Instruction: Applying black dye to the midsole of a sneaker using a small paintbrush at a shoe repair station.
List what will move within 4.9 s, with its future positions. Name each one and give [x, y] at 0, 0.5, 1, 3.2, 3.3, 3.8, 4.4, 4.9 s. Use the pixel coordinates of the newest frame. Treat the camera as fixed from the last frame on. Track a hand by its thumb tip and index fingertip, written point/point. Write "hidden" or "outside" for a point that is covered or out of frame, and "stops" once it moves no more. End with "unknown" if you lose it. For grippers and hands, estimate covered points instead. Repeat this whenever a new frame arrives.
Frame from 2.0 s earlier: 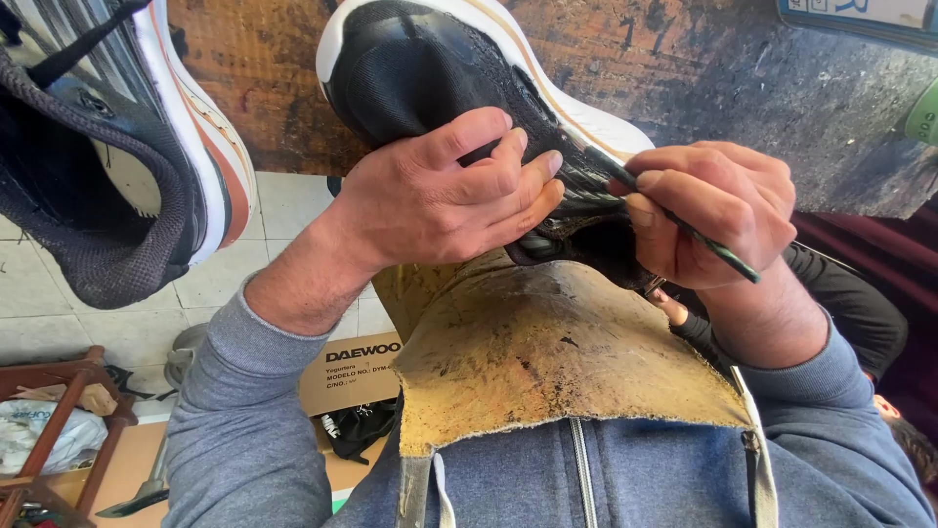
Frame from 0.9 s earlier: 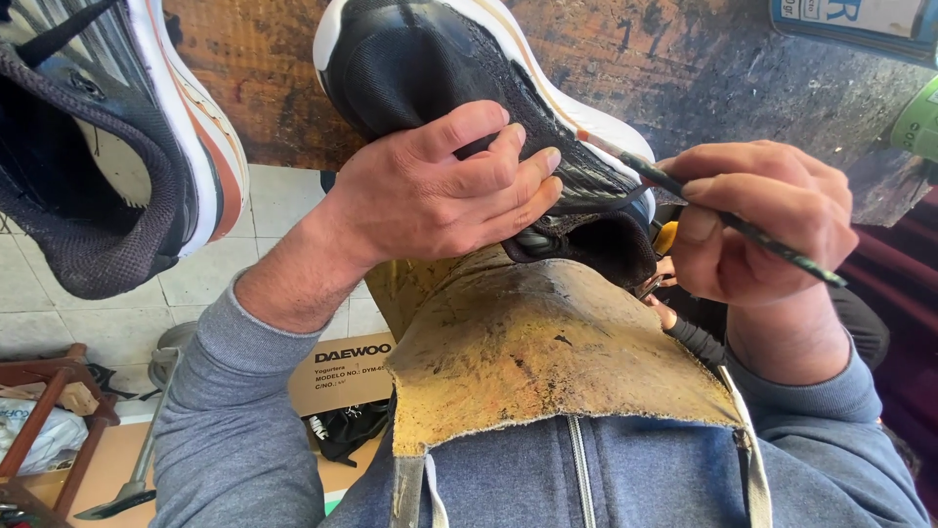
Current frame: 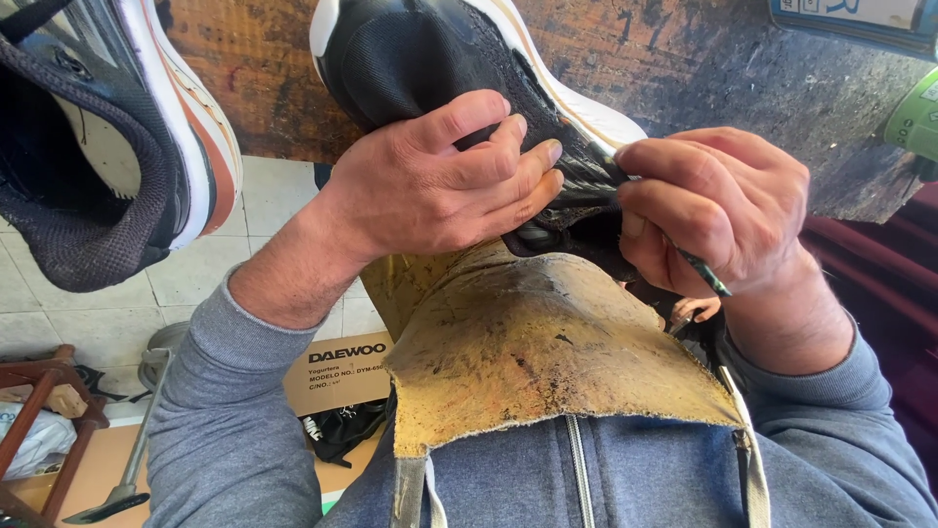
black sneaker with white and tan sole: [488, 110] [487, 112] [487, 111] [551, 135] [550, 136] [557, 115] [518, 121] [500, 117]
small dark-handled paintbrush: [649, 217] [650, 212] [661, 208] hidden hidden hidden [780, 238] [666, 201]
left hand: [529, 179]/[559, 168] [527, 177]/[559, 167] [527, 175]/[559, 171] [553, 185]/[583, 181] [554, 183]/[584, 181] [566, 177]/[591, 164] [547, 170]/[571, 171] [531, 182]/[561, 171]
right hand: [640, 206]/[635, 191] [630, 200]/[624, 181] [649, 189]/[642, 182] outside outside/[933, 155] [824, 228]/[822, 246] [808, 248]/[762, 230] [685, 215]/[665, 188]

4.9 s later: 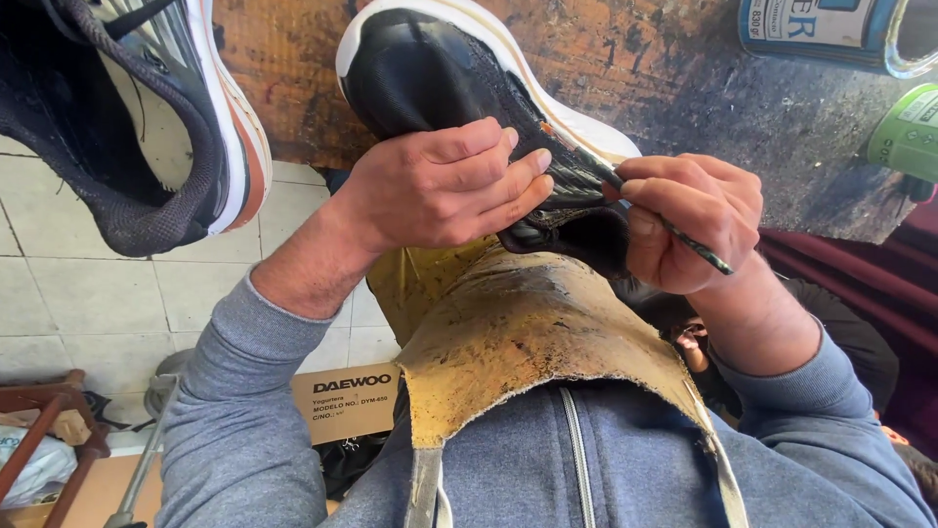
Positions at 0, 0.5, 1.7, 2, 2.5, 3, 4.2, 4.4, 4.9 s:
small dark-handled paintbrush: [635, 198] [621, 206] [644, 206] [639, 204] [647, 200] [626, 177] [578, 143] [615, 157] [616, 164]
right hand: [651, 208]/[635, 188] [617, 208]/[614, 188] [634, 194]/[627, 182] [632, 194]/[625, 180] [639, 189]/[630, 178] [635, 173]/[618, 160] [581, 147]/[564, 128] [605, 150]/[596, 140] [610, 154]/[598, 142]

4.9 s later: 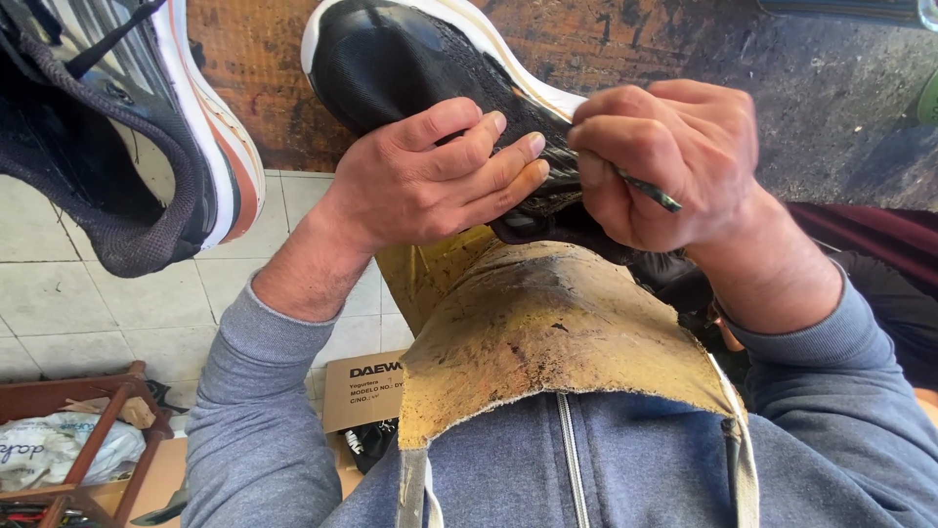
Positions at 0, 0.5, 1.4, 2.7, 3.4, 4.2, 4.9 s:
black sneaker with white and tan sole: [476, 114] [491, 116] [516, 148] [549, 123] [546, 137] [484, 103] [510, 116]
small dark-handled paintbrush: [598, 154] [638, 163] [691, 164] [682, 150] [671, 128] [607, 196] [790, 146]
left hand: [508, 170]/[538, 162] [519, 166]/[548, 160] [524, 188]/[557, 183] [531, 148]/[564, 140] [537, 165]/[567, 154] [496, 218]/[389, 136] [409, 173]/[460, 107]
right hand: [590, 144]/[579, 131] [631, 155]/[624, 147] [653, 262]/[661, 202] [653, 221]/[652, 172] [614, 218]/[649, 147] [561, 261]/[594, 216] [679, 214]/[766, 160]

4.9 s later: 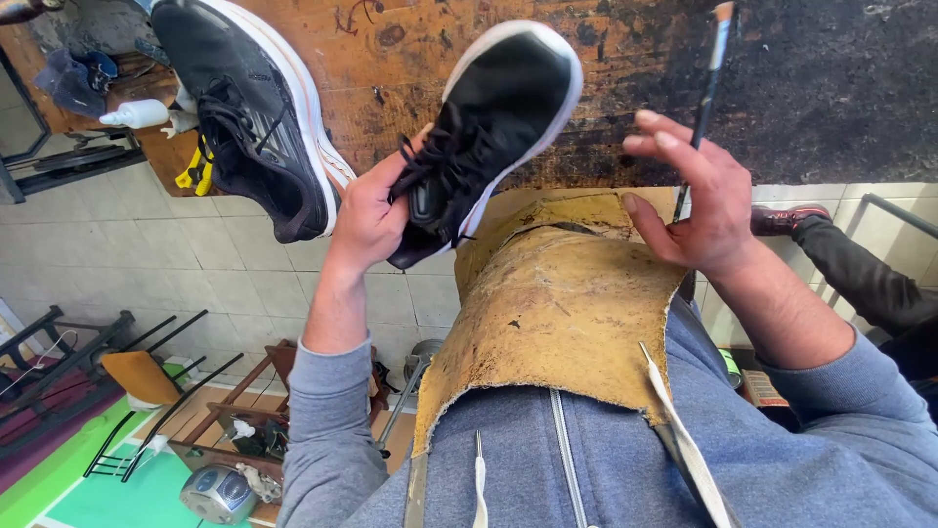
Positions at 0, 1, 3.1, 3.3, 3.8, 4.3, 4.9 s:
black sneaker with white and tan sole: [481, 135] [501, 168] [500, 146] [506, 150] [504, 147] [493, 142] [482, 150]
small dark-handled paintbrush: [701, 117] [676, 119] hidden hidden hidden hidden [639, 136]
left hand: [415, 180]/[432, 135] [520, 197]/[533, 153] [584, 198]/[552, 124] [587, 206]/[557, 128] [586, 203]/[555, 125] [578, 190]/[547, 117] [576, 194]/[540, 122]

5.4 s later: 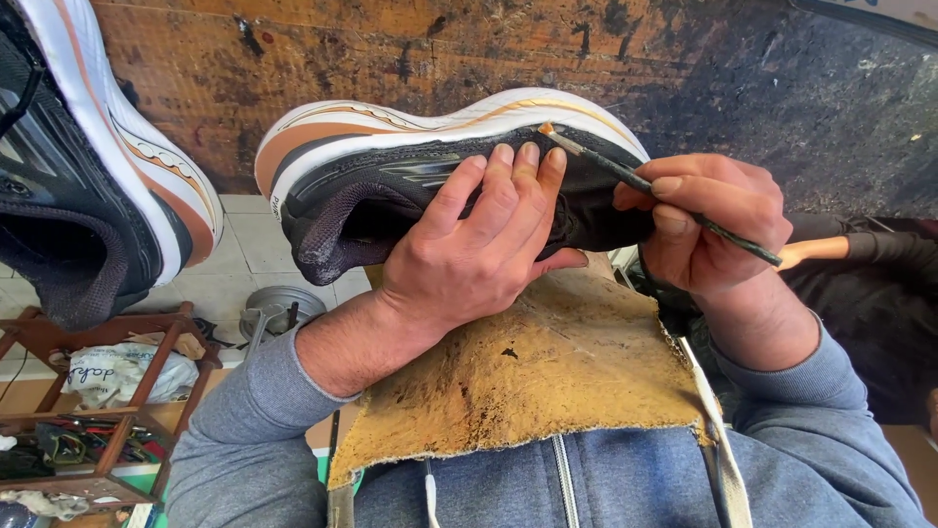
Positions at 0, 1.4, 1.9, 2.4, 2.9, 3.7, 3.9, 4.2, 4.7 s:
black sneaker with white and tan sole: [451, 176] [462, 181] [457, 179] [461, 181] [463, 179] [465, 180] stops
small dark-handled paintbrush: [660, 195] [697, 206] [646, 206] [658, 212] [635, 201] [660, 206] [628, 209] [628, 209] [708, 201]
right hand: [675, 208]/[669, 190] [701, 207]/[681, 202] [656, 219]/[649, 203] [657, 217]/[652, 198] [645, 211]/[634, 191] [659, 213]/[649, 196] [640, 223]/[624, 205] [640, 220]/[623, 201] [709, 198]/[676, 209]

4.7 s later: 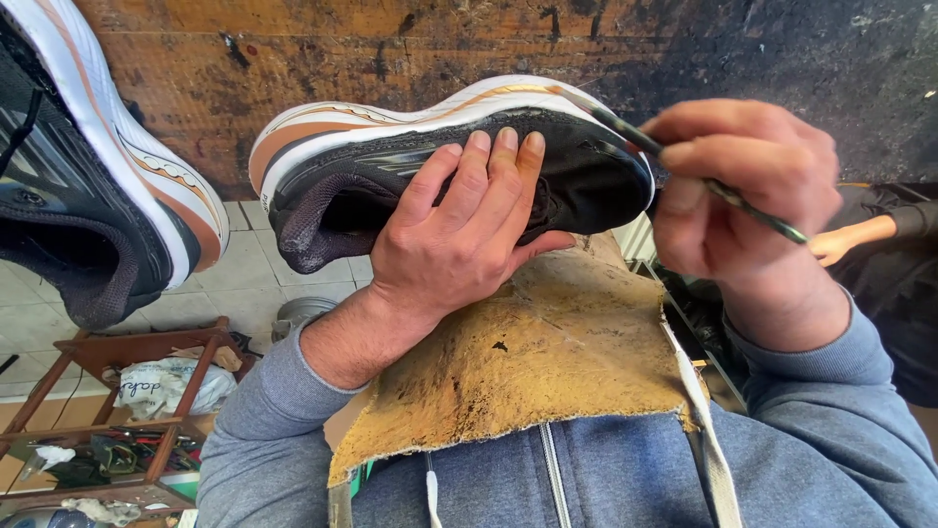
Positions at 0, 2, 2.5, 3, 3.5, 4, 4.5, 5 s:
black sneaker with white and tan sole: [448, 164] [489, 184] [491, 182] [461, 170] [443, 171] stops
small dark-handled paintbrush: [682, 164] hidden hidden hidden [641, 160] [617, 158] [598, 185] [603, 169]
left hand: [578, 236]/[535, 140] [589, 245]/[552, 154] [597, 244]/[557, 151] [584, 239]/[537, 146] [581, 239]/[534, 145] stops

